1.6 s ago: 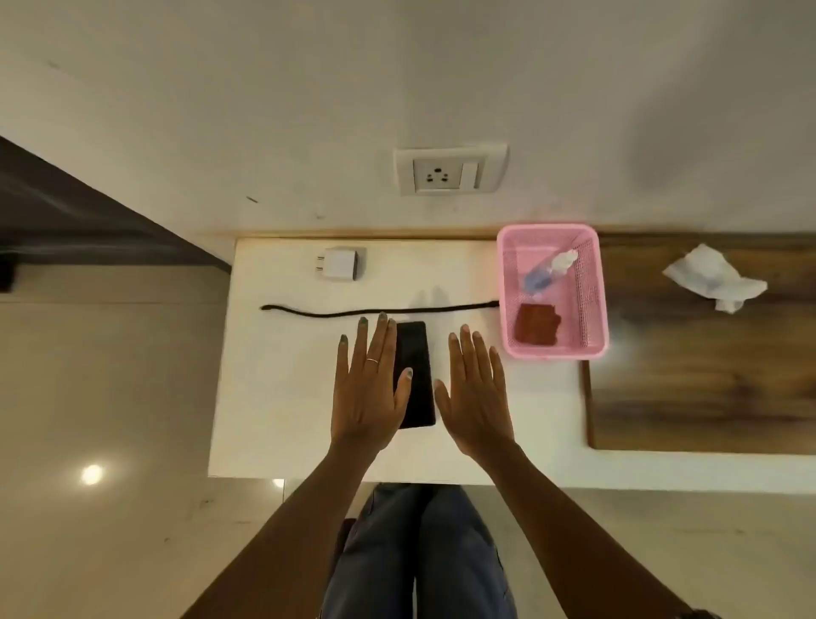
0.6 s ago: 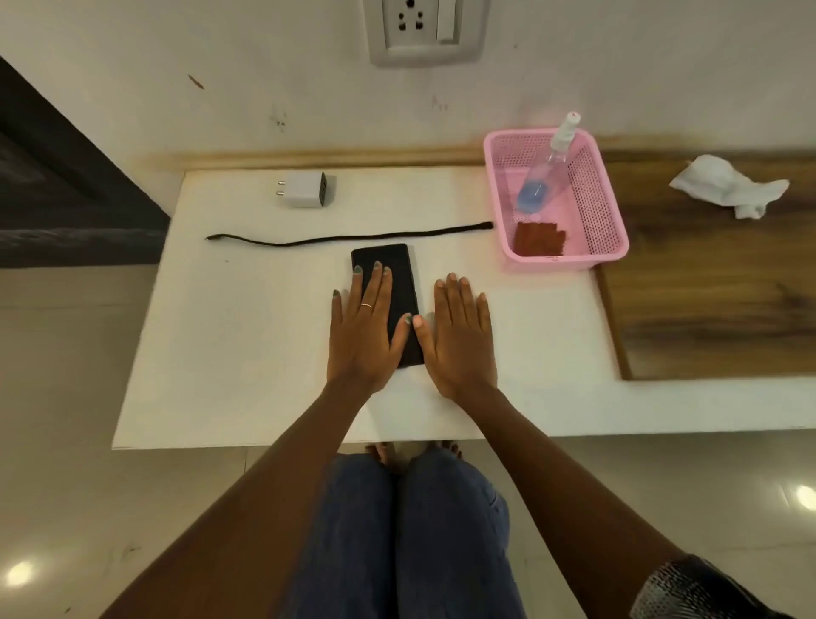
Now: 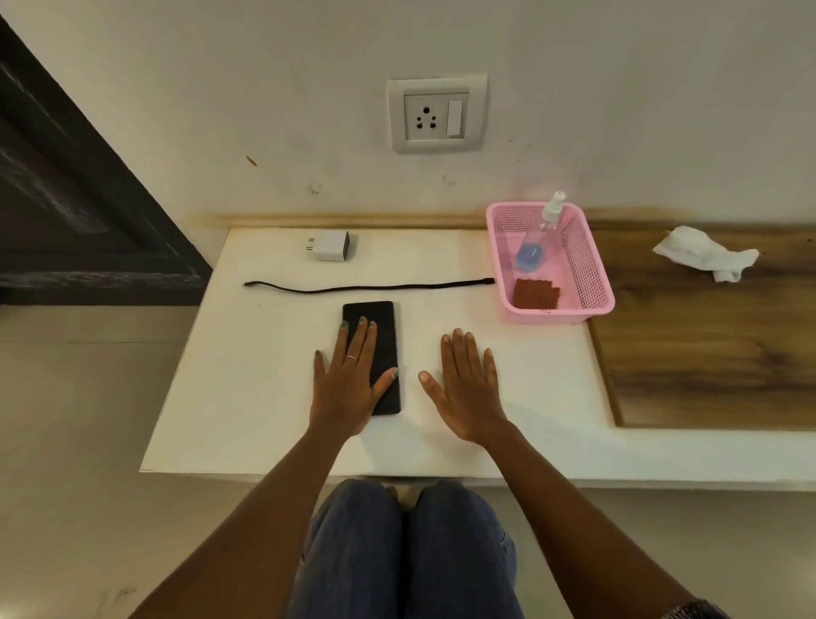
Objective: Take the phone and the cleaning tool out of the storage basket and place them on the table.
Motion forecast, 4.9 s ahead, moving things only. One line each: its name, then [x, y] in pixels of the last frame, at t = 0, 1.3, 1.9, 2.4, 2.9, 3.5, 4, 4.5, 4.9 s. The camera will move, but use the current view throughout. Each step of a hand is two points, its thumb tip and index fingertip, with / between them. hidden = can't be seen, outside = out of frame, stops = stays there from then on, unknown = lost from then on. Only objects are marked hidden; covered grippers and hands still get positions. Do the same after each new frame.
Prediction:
black smartphone: [376, 356] [359, 356] stops
small rust-orange cloth: [535, 295] [529, 294] [523, 266] [464, 376] stops
clear spray bottle with blue liquid: [539, 236] [539, 236] [539, 236] [539, 236] [539, 236] [539, 236] [548, 224] [510, 378] [507, 398]
left hand: [395, 365]/[369, 323] [453, 386]/[446, 348] [456, 386]/[445, 348] [473, 387]/[441, 342] [457, 383]/[446, 349] [462, 389]/[443, 349] [462, 388]/[442, 347] [457, 393]/[456, 365] [363, 361]/[319, 349]
right hand: [428, 376]/[448, 333] [535, 292]/[540, 272] [527, 263]/[534, 257] [472, 362]/[462, 349] [473, 348]/[489, 336] [518, 228]/[579, 190] [526, 228]/[573, 201] [485, 391]/[528, 353] [484, 407]/[522, 377]

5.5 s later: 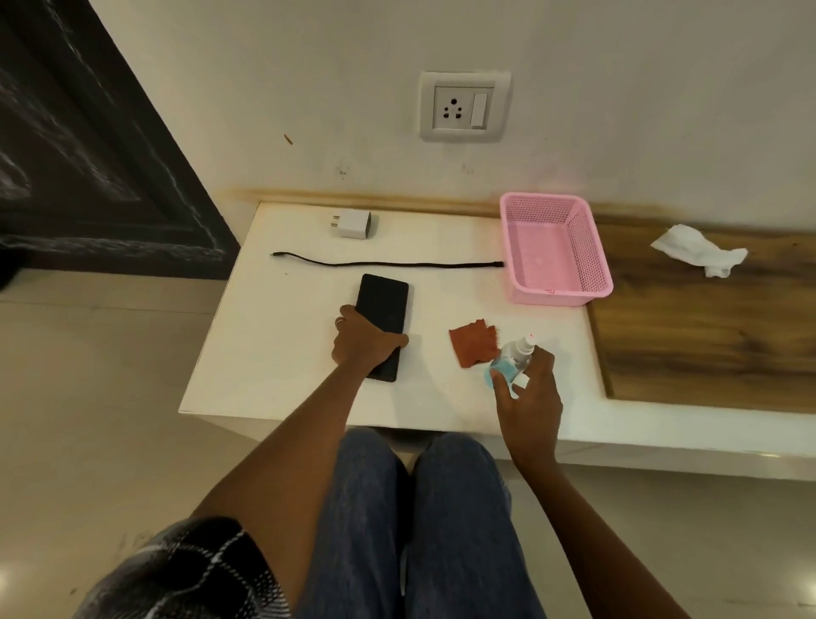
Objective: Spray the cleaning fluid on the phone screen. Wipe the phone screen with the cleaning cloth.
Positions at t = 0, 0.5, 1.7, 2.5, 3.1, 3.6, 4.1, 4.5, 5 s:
black smartphone: [380, 324] [390, 326] [355, 513] [368, 460] [366, 431] [368, 416] [365, 404] [350, 418] [332, 418]
clear spray bottle with blue liquid: [511, 362] [515, 361] hidden [501, 529] [503, 537] [508, 354] [522, 345] stops
left hand: [407, 336]/[354, 314] [407, 327]/[389, 314] [222, 468]/[412, 447] [244, 429]/[398, 401] [268, 412]/[403, 388] [288, 396]/[402, 380] [290, 388]/[392, 375] [281, 395]/[384, 380] [258, 400]/[364, 389]

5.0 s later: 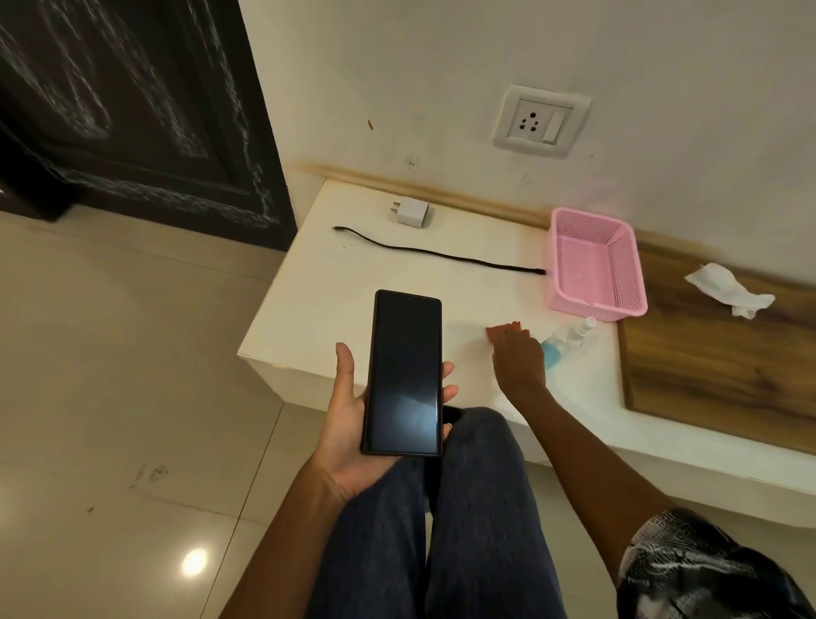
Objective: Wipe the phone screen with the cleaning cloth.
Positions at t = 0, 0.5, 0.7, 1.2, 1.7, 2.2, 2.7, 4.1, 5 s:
black smartphone: [404, 373] [390, 373] [400, 369] [496, 391] [515, 481] [513, 474] [520, 475] [534, 493] [533, 517]
small rust-orange cloth: [505, 334] [484, 356] [510, 373] [609, 392] [646, 466] [645, 444] [590, 385] [579, 369] hidden
left hand: [345, 346]/[428, 355] [326, 340]/[413, 341] [317, 337]/[430, 337] [372, 334]/[551, 334] [428, 442]/[549, 414] [432, 432]/[555, 427] [407, 430]/[547, 416] [430, 444]/[557, 415] [473, 470]/[583, 432]
right hand: [499, 344]/[496, 323] [491, 351]/[495, 335] [513, 368]/[516, 347] [635, 367]/[652, 363] [658, 455]/[688, 422] [709, 457]/[696, 399] [593, 396]/[589, 359] [580, 428]/[579, 381] [555, 431]/[549, 370]

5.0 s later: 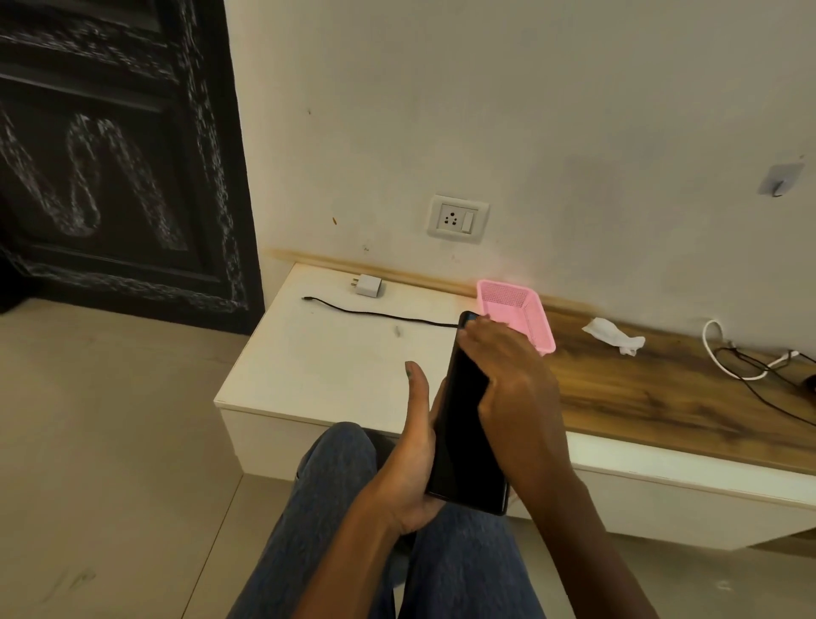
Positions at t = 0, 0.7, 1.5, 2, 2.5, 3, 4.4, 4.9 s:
black smartphone: [465, 416] [462, 416] [448, 422] [446, 423] [436, 401] [430, 393] [413, 385] [411, 381]
small rust-orange cloth: hidden hidden hidden hidden [447, 422] hidden [426, 424] [440, 433]
left hand: [423, 370]/[493, 371] [412, 366]/[485, 368] [381, 357]/[472, 374] [381, 360]/[468, 375] [364, 360]/[464, 395] [351, 360]/[444, 377] [330, 356]/[432, 359] [336, 355]/[430, 352]
right hand: [476, 372]/[467, 334] [467, 385]/[458, 349] [442, 418]/[430, 385] [451, 406]/[440, 381] [417, 408]/[400, 390] [418, 456]/[396, 439] [428, 447]/[399, 429] [436, 467]/[418, 446]

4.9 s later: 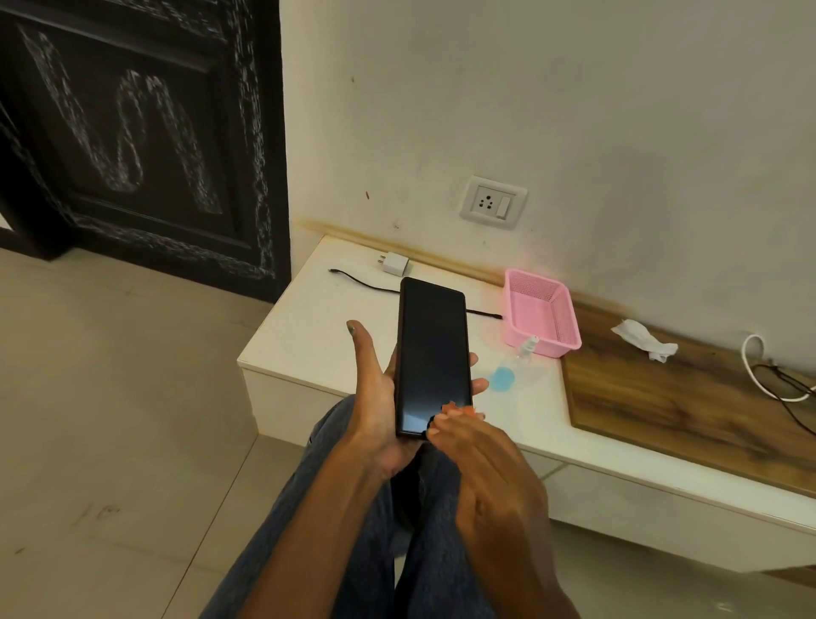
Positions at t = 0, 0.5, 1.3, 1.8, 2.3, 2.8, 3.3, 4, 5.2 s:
black smartphone: [433, 357] [432, 352] [450, 363] [461, 370] [442, 374] [439, 368] [438, 387] [424, 372] [426, 371]
small rust-orange cloth: [459, 411] [461, 399] [478, 326] [465, 345] [452, 363] [440, 381] hidden hidden [469, 373]
left hand: [361, 322]/[455, 331] [364, 322]/[451, 332] [419, 335]/[470, 348] [431, 340]/[475, 348] [415, 343]/[464, 355] [406, 342]/[458, 374] [421, 354]/[469, 370] [370, 351]/[443, 362] [378, 344]/[439, 366]
right hand: [453, 443]/[435, 422] [464, 427]/[440, 405] [487, 354]/[477, 330] [492, 314]/[491, 299] [465, 346]/[449, 322] [429, 416]/[406, 386] [462, 348]/[449, 316] [445, 434]/[418, 422] [483, 361]/[479, 339]

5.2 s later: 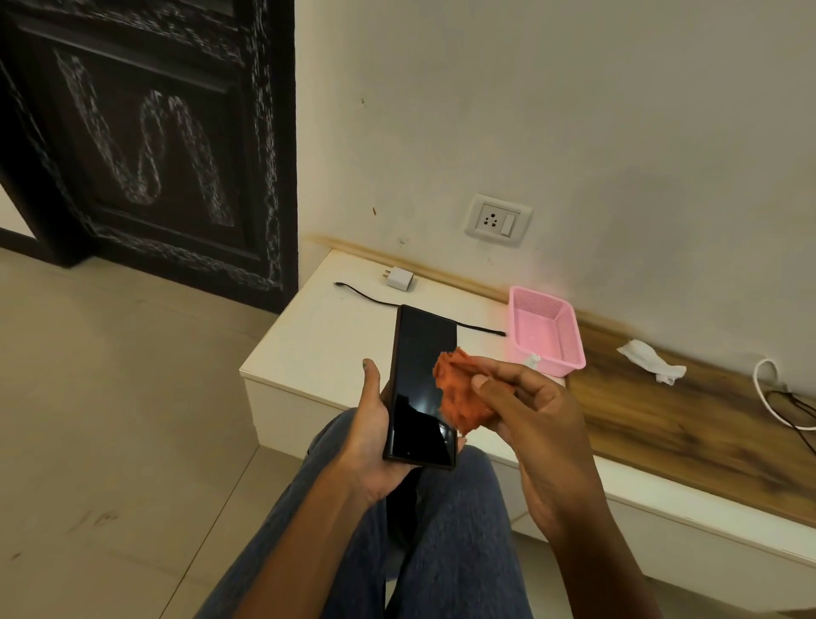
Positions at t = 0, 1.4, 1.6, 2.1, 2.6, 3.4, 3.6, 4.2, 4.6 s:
black smartphone: [422, 387] [424, 388] [419, 388] [425, 389] [426, 388] [425, 388] [425, 388] [430, 388] [449, 388]
small rust-orange cloth: [462, 389] [478, 389] [465, 397] [465, 390] [472, 393] [467, 370] [466, 376] [495, 372] [520, 309]
left hand: [374, 358]/[436, 381] [376, 356]/[441, 375] [375, 358]/[445, 380] [378, 359]/[442, 375] [379, 358]/[443, 375] [377, 357]/[442, 376] [377, 358]/[441, 373] [384, 354]/[451, 371] [400, 354]/[470, 371]
right hand: [477, 378]/[473, 356] [498, 350]/[477, 350] [468, 383]/[470, 336] [467, 392]/[467, 346] [472, 373]/[470, 355] [479, 365]/[469, 350] [480, 358]/[476, 353] [495, 364]/[510, 344] [516, 304]/[522, 299]

